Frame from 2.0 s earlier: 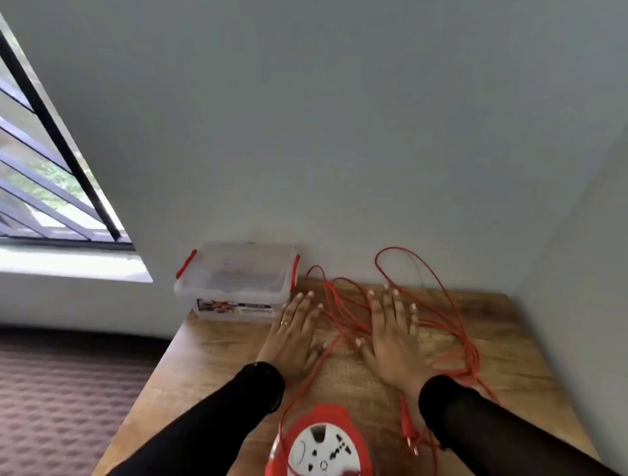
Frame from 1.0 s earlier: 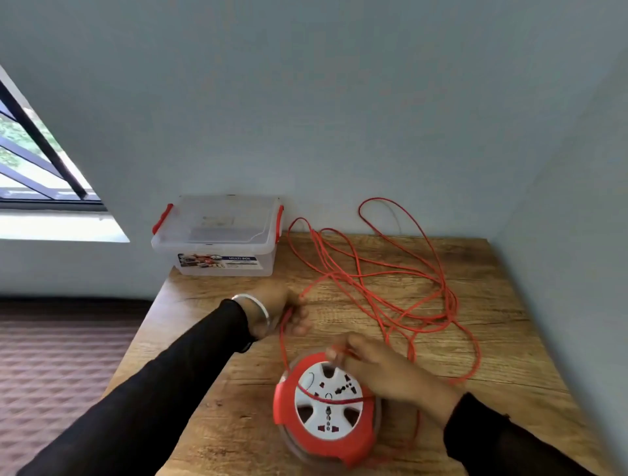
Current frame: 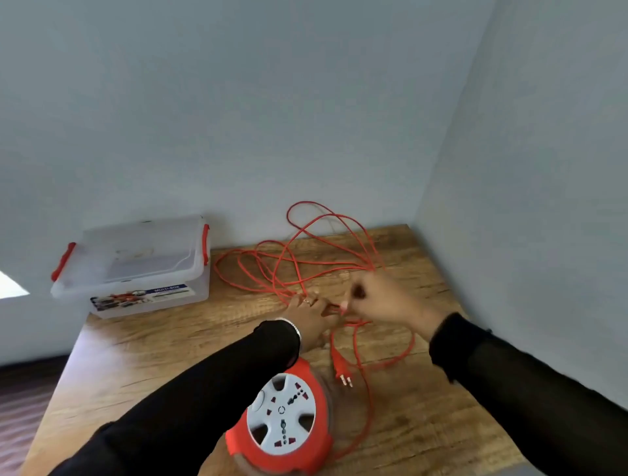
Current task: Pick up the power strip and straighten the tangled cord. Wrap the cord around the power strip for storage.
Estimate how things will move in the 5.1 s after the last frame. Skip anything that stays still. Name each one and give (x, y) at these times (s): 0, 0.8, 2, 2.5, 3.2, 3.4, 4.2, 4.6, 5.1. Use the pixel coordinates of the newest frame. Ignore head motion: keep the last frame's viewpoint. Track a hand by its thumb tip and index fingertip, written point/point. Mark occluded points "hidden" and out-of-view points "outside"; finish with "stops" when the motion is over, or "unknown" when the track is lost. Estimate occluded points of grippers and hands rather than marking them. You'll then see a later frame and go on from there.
round red and white power strip reel: (282, 414) (302, 408) (295, 250) (319, 295) (362, 310) (366, 323) (389, 327) (389, 324) (392, 308)
long red cord with plug: (319, 275) (318, 288) (179, 374) (170, 393) (232, 374) stops
left hand: (325, 339)/(340, 312) (322, 327)/(323, 315) (165, 321)/(178, 316) (117, 341)/(108, 333) (373, 335)/(359, 322) (356, 352)/(346, 336) (373, 347)/(355, 316) (374, 344)/(352, 317) (381, 341)/(360, 315)
right hand: (344, 306)/(345, 303) (316, 411)/(317, 370) (305, 229)/(309, 228) (335, 260)/(327, 272) (379, 339)/(363, 334) (392, 340)/(399, 314) (380, 343)/(366, 305) (378, 333)/(380, 298) (390, 317)/(375, 322)

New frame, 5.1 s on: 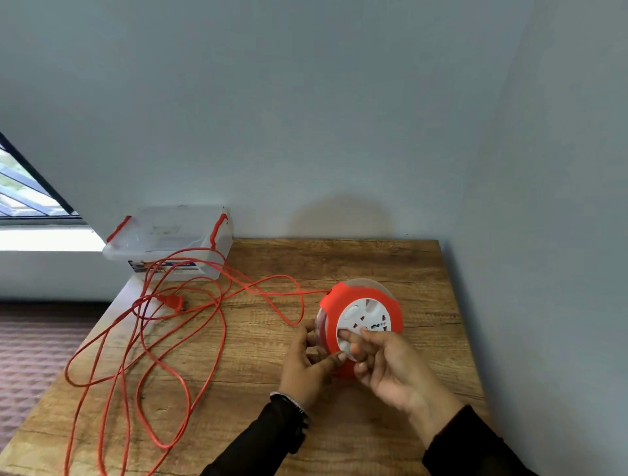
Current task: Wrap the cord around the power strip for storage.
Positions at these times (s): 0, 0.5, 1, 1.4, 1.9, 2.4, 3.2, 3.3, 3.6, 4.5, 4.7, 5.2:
round red and white power strip reel: (361, 326) (354, 326) (367, 323) (375, 325) (369, 326) (358, 325) (384, 321) (384, 322) (377, 323) (344, 341) (346, 341) (355, 333)
left hand: (344, 357)/(328, 325) (331, 337)/(326, 302) (347, 324)/(350, 282) (353, 339)/(344, 303) (346, 355)/(334, 320) (335, 326)/(342, 288) (366, 348)/(357, 306) (368, 351)/(356, 311) (363, 357)/(343, 319) (324, 338)/(334, 308) (325, 332)/(342, 307) (342, 321)/(354, 292)
right hand: (355, 335)/(336, 335) (358, 344)/(348, 313) (361, 343)/(355, 303) (360, 327)/(386, 304) (356, 340)/(343, 344) (369, 349)/(339, 308) (363, 336)/(385, 303) (363, 334)/(387, 305) (364, 321)/(376, 315) (374, 348)/(344, 344) (366, 360)/(335, 357) (372, 374)/(346, 370)

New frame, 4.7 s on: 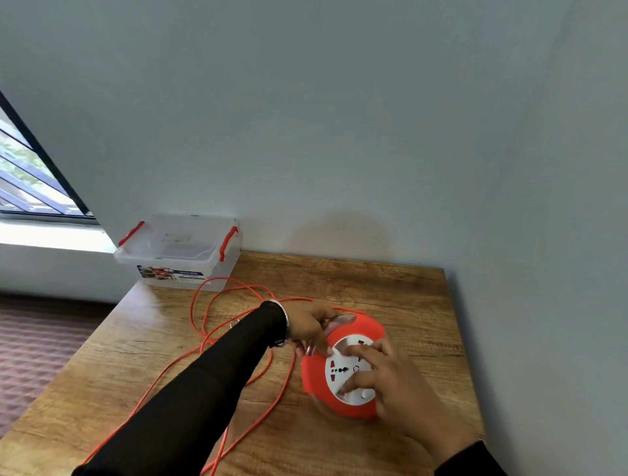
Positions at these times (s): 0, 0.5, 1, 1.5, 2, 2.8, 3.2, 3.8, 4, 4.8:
round red and white power strip reel: (348, 365) (358, 357) (364, 355) (387, 354) (370, 350) (357, 356) (365, 356) (390, 343) (393, 333) (400, 327)
long red cord with plug: (216, 343) (216, 343) (216, 343) (216, 343) (216, 343) (216, 343) (216, 343) (279, 371) (292, 364) (316, 357)
left hand: (328, 354)/(347, 330) (345, 344)/(359, 315) (345, 357)/(351, 317) (376, 386)/(354, 330) (353, 385)/(332, 331) (334, 352)/(357, 304) (342, 359)/(358, 304) (343, 328)/(337, 342) (336, 323)/(332, 307) (341, 304)/(326, 304)
right hand: (367, 386)/(337, 381) (372, 401)/(347, 395) (372, 386)/(351, 343) (374, 344)/(396, 338) (364, 362)/(349, 358) (350, 380)/(349, 332) (349, 375)/(363, 328) (369, 347)/(392, 317) (372, 337)/(397, 304) (382, 338)/(400, 298)

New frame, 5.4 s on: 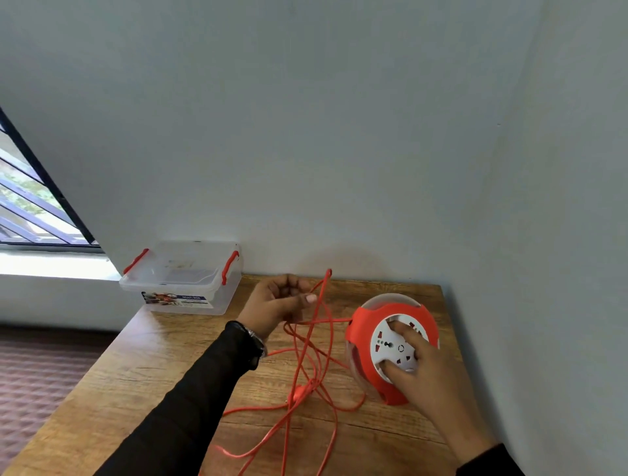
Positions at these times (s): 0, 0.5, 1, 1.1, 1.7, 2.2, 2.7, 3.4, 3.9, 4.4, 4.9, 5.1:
round red and white power strip reel: (394, 345) (396, 345) (396, 334) (397, 331) (415, 312) (386, 330) (383, 333) (397, 344) (415, 346) (391, 370) (391, 376) (391, 376)
long red cord with plug: (304, 373) (288, 366) (316, 375) (311, 363) (266, 342) (282, 367) (282, 367) (282, 367) (291, 386) (264, 397) (243, 396) (243, 392)
left hand: (316, 302)/(309, 293) (244, 286)/(248, 280) (322, 333)/(319, 330) (320, 311)/(318, 312) (221, 282)/(213, 245) (336, 343)/(321, 342) (371, 364)/(360, 341) (385, 392)/(375, 380) (311, 375)/(310, 371) (252, 358)/(251, 351) (298, 389)/(291, 373) (280, 397)/(282, 383)
right hand: (377, 358)/(393, 317) (379, 357)/(394, 316) (376, 350)/(393, 307) (379, 344)/(394, 302) (398, 322)/(415, 284) (367, 342)/(384, 300) (364, 338)/(388, 308) (395, 342)/(393, 350) (407, 346)/(417, 353) (377, 368)/(399, 387) (325, 401)/(323, 372) (328, 379)/(325, 371)

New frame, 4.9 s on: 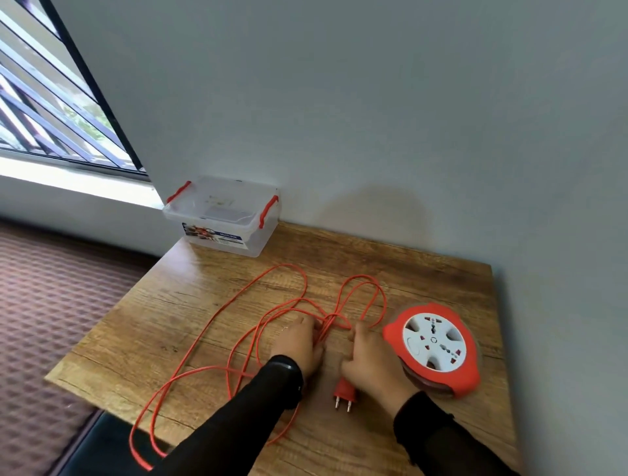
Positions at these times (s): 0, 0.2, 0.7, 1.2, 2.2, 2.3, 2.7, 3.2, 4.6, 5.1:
long red cord with plug: (275, 339) (275, 335) (265, 328) (267, 334) (287, 353) (288, 353) (290, 351) (287, 330) (305, 313) (296, 305)
left hand: (323, 341)/(318, 324) (305, 344)/(308, 332) (340, 314)/(343, 293) (349, 323)/(353, 317) (337, 212)/(318, 211) (331, 215)/(319, 221) (323, 220)/(330, 221) (295, 239)/(292, 242) (301, 178)/(307, 174) (315, 289)/(314, 294)
right hand: (349, 358)/(350, 330) (356, 337)/(354, 329) (369, 314)/(361, 306) (350, 311)/(355, 291) (315, 252)/(309, 231) (320, 248)/(309, 228) (325, 217)/(316, 203) (369, 197)/(353, 182) (303, 275)/(305, 283) (349, 207)/(343, 219)

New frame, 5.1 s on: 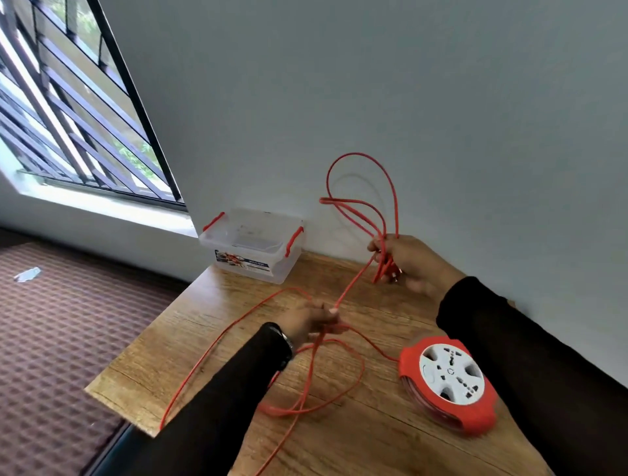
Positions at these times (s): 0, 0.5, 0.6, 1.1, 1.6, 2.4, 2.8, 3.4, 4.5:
round red and white power strip reel: (448, 380) (448, 380) (448, 380) (448, 380) (448, 380) (448, 380) (448, 380) (426, 344) (424, 323)
long red cord with plug: (324, 329) (282, 319) (268, 319) (264, 304) (270, 290) (288, 335) (293, 335) (317, 293) (317, 293)
left hand: (339, 316)/(338, 321) (235, 279)/(232, 283) (230, 284)/(225, 290) (277, 176)/(270, 186) (214, 153)/(211, 162) (231, 277)/(240, 271) (275, 311)/(276, 314) (399, 366)/(389, 390) (384, 333)/(387, 317)
right hand: (373, 240)/(367, 250) (423, 246)/(417, 251) (437, 251)/(431, 255) (400, 254)/(396, 263) (383, 246)/(383, 253) (346, 314)/(352, 307) (333, 337)/(337, 338) (426, 350)/(429, 330) (403, 354)/(384, 327)

